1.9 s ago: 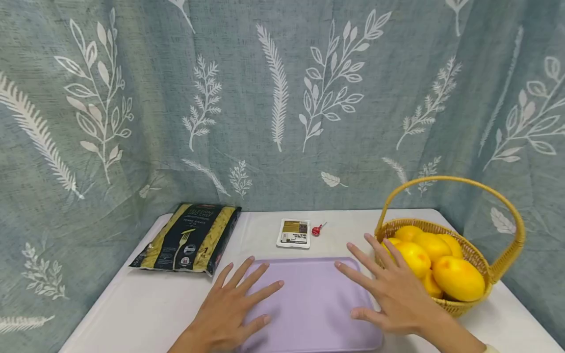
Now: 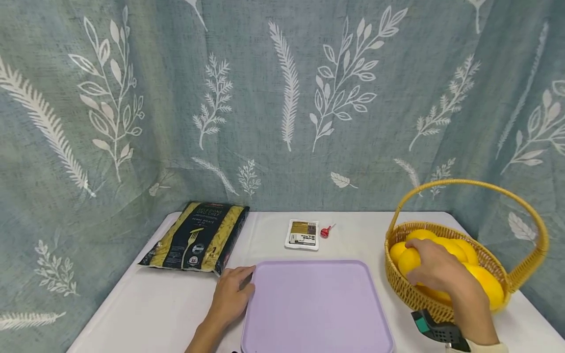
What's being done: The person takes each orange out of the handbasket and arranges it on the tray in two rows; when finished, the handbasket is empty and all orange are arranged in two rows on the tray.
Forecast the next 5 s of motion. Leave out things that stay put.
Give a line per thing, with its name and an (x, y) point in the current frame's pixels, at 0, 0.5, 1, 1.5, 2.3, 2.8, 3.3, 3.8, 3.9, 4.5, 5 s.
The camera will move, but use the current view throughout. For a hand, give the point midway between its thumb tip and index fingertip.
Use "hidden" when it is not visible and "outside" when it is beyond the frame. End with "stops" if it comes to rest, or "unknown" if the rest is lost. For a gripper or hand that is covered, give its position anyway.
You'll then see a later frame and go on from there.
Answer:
yellow-orange oval citrus fruit: (415, 262) (414, 259) (406, 247) (383, 241) (336, 247) (320, 241) (302, 251) (283, 269) (280, 269) (266, 267) (266, 267)
right hand: (394, 259) (392, 254) (383, 242) (363, 234) (320, 238) (305, 227) (286, 237) (270, 256) stops

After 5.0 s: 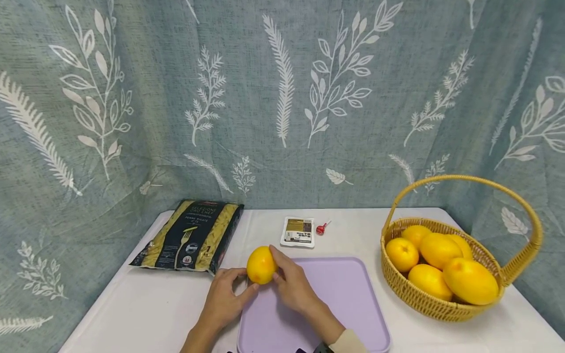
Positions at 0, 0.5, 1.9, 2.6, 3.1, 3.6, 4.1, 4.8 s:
right hand: (262, 257) (278, 241) (265, 264) (268, 262) (262, 266) (276, 257) (315, 234) (398, 230)

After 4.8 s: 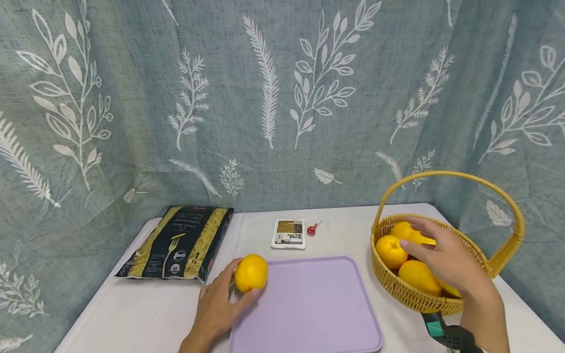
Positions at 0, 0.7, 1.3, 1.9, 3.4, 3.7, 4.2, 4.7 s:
yellow-orange oval citrus fruit: (456, 279) (455, 274) (442, 254) (395, 237) (297, 257) (287, 267) stops
right hand: (385, 227) (427, 261) (413, 242) (373, 220) (284, 239) (274, 248) stops

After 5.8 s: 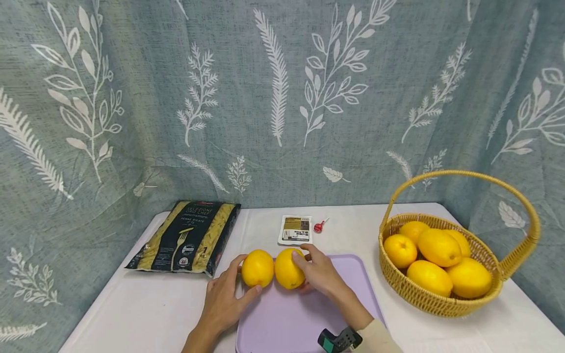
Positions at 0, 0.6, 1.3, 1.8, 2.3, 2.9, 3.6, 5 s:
right hand: (284, 248) (294, 240) (323, 219) (362, 213) (389, 214) (412, 220) (416, 230) (415, 223)

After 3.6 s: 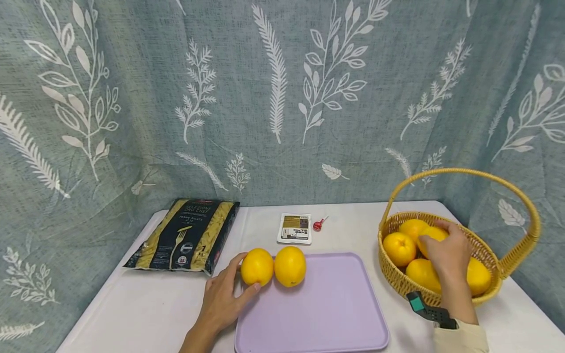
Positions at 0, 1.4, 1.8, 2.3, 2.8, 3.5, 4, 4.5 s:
yellow-orange oval citrus fruit: (437, 244) (431, 237) (418, 233) (399, 232) (372, 236) (337, 254) (325, 262) (323, 261)
right hand: (415, 228) (414, 221) (401, 216) (384, 214) (356, 219) (322, 237) (311, 245) (313, 242)

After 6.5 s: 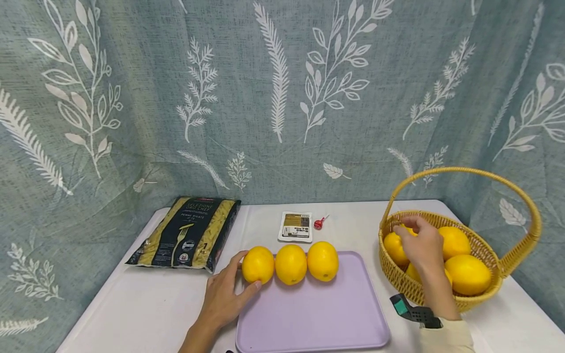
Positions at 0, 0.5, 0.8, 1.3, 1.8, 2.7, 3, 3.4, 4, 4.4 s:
yellow-orange oval citrus fruit: (399, 249) (400, 247) (399, 247) (399, 245) (402, 243) (394, 230) (385, 233) (366, 240) (356, 254) (354, 259)
right hand: (383, 222) (379, 230) (377, 234) (378, 236) (382, 234) (377, 219) (366, 221) (351, 226) (340, 240) (338, 245)

